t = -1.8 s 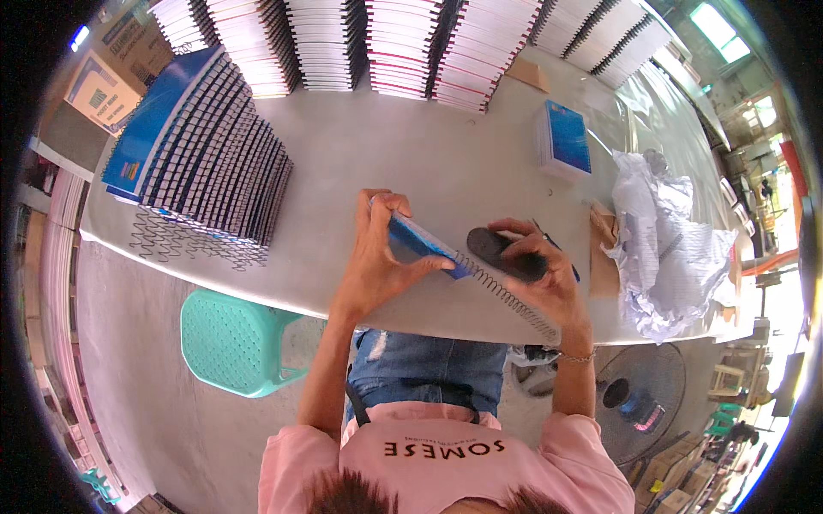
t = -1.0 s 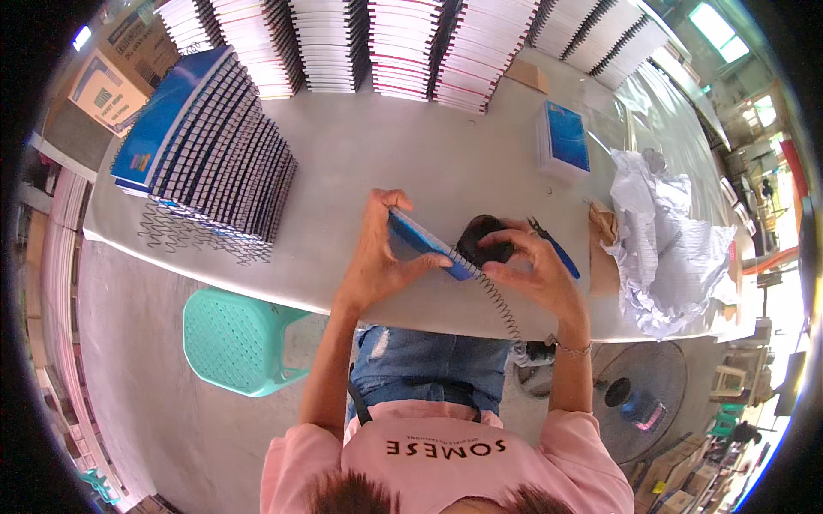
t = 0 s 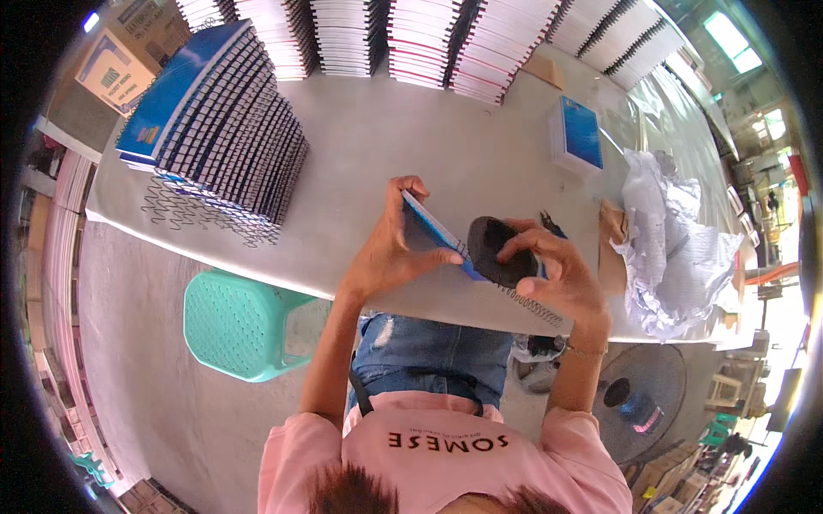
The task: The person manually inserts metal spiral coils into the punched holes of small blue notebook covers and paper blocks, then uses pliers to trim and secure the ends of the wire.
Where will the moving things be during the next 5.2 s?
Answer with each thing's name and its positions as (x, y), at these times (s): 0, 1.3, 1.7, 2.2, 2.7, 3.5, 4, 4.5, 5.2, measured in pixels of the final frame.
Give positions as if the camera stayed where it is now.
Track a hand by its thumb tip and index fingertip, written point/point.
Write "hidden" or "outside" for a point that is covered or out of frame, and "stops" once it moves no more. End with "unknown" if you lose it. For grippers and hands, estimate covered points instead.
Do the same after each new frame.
small blue notebook: (440, 234) (447, 244) (448, 244) (450, 243) (464, 237) (474, 229) (471, 229) (478, 231) (152, 21)
metal spiral coil: (512, 292) (481, 275) (480, 269) (471, 258) (480, 234) (485, 214) (479, 212) (481, 209) outside
black rubber pad: (500, 252) (477, 225) (478, 233) (472, 218) (487, 185) stops
blue-handled pliers: (554, 229) (554, 229) (554, 229) (554, 229) (554, 229) (462, 280) (453, 283) (468, 303) (547, 238)
left hand: (459, 265)/(421, 191) (455, 268)/(429, 210) (457, 258)/(434, 189) (457, 263)/(435, 188) (458, 240)/(430, 190) (431, 239)/(431, 219) (424, 242)/(430, 225) (430, 251)/(437, 230) unknown
right hand: (521, 304)/(506, 268) (476, 258)/(485, 229) (482, 254)/(483, 230) (476, 249)/(480, 229) (494, 212)/(514, 172) (437, 308)/(453, 265) (434, 303)/(448, 266) (479, 286)/(447, 271) (572, 222)/(571, 202)

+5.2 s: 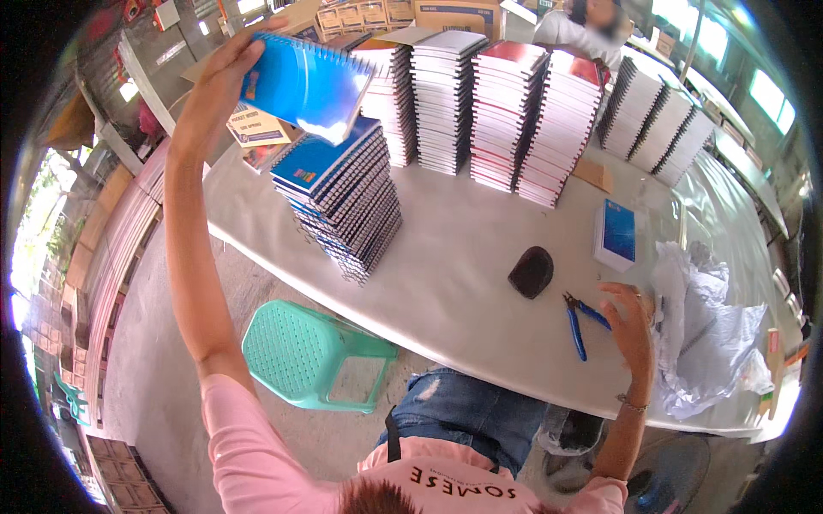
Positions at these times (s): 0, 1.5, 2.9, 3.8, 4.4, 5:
small blue notebook: (306, 86) (331, 147) stops
small blue notebook: (620, 230) (629, 220) (507, 317) stops
metal spiral coil: (319, 50) (354, 160) stops
left hand: (263, 37)/(282, 33) (563, 284)/(599, 260) (504, 330)/(509, 305) (514, 335)/(513, 312) (535, 343)/(515, 313) (529, 340)/(508, 311)
right hand: (605, 305)/(606, 289) (642, 236)/(651, 220) (679, 345)/(683, 344) (670, 346)/(678, 339) (702, 339)/(703, 336) (687, 343)/(688, 340)

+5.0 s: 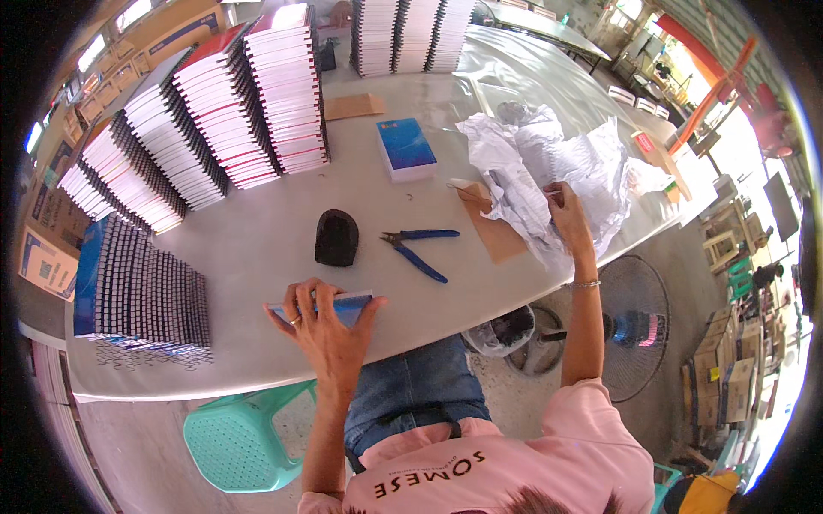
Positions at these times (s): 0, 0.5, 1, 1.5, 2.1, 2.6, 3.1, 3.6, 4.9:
metal spiral coil: hidden hidden hidden hidden (571, 170) (565, 182) (433, 244) (399, 285) (416, 256)
left hand: (378, 302)/(336, 293) (379, 302)/(337, 296) (374, 303)/(334, 297) (375, 305)/(333, 297) (376, 305)/(334, 296) (373, 297)/(335, 292) (377, 296)/(340, 294) (373, 298)/(343, 294) (343, 293)/(303, 275)
right hand: (547, 195)/(546, 191) (547, 202)/(545, 188) (546, 195)/(539, 187) (547, 203)/(540, 194) (564, 190)/(555, 180) (547, 180)/(549, 168) (427, 256)/(417, 230) (400, 283)/(387, 278) (387, 270)/(381, 262)

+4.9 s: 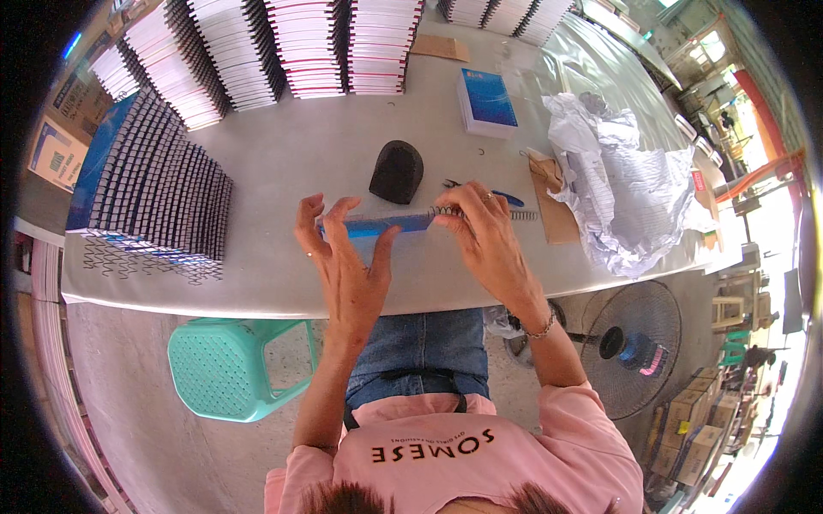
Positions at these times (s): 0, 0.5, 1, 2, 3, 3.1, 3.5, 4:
small blue notebook: (375, 226) (358, 241) (359, 237) (373, 238) (377, 243) (375, 240) (381, 249) (385, 252)
metal spiral coil: (484, 213) (450, 251) (462, 256) (452, 261) (434, 272) (433, 267) (426, 266) (422, 267)
black rubber pad: (396, 172) (395, 169) (424, 232) (426, 224) (408, 255) (386, 238) (392, 226) (388, 244)
left hand: (392, 232)/(356, 202) (375, 247)/(322, 212) (385, 255)/(318, 206) (388, 256)/(321, 178) (387, 266)/(343, 189) (385, 261)/(342, 185) (386, 267)/(347, 191) (384, 266)/(351, 190)
right hand: (448, 220)/(444, 209) (400, 205)/(399, 163) (434, 256)/(425, 223) (433, 247)/(434, 220) (449, 293)/(420, 257) (440, 281)/(414, 245) (407, 244)/(402, 223) (408, 258)/(398, 233)

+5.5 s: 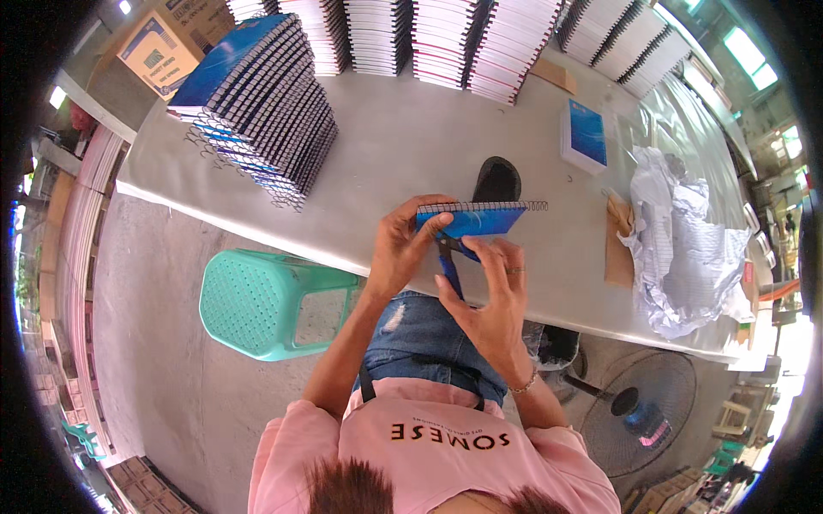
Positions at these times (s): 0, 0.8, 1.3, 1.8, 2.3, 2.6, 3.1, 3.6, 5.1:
small blue notebook: (472, 220) (478, 222) (252, 57) (222, 53) (217, 59) stops
small blue notebook: (586, 132) (586, 132) (586, 132) (586, 132) (586, 132) (596, 131) (616, 131) (593, 221) (488, 229)
metal spiral coil: (484, 206) (484, 204) (219, 11) (247, 56) (238, 64) stops
blue-handled pliers: (457, 260) (453, 281) (555, 238) (553, 228) stops
left hand: (448, 220)/(451, 200) (437, 234)/(450, 208) (220, 64)/(216, 54) (191, 62)/(187, 66) (174, 71)/(153, 78) (193, 78)/(138, 83) (518, 196)/(530, 178) (510, 196)/(532, 188) (517, 253)/(489, 226)
right hand: (443, 280)/(468, 240) (434, 275)/(438, 253) (552, 235)/(558, 218) (575, 180)/(575, 171) (583, 132)/(600, 137) (591, 135)/(597, 145) (604, 139)/(619, 138) (602, 205)/(608, 191) (541, 252)/(542, 235)

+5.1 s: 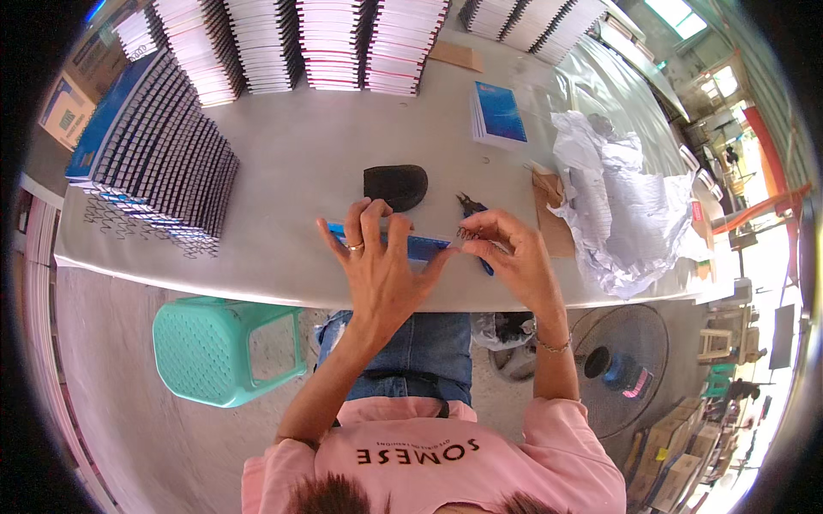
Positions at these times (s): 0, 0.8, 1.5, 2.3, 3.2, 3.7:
small blue notebook: (392, 242) (381, 245) (372, 240) (366, 242) (361, 242) (353, 244)
left hand: (442, 250)/(406, 229) (442, 251)/(411, 226) (405, 240)/(378, 214) stops
right hand: (467, 244)/(465, 226) (462, 254)/(465, 234) (458, 234)/(463, 216) (458, 235)/(458, 217) (446, 234)/(451, 217) (437, 233)/(441, 223)

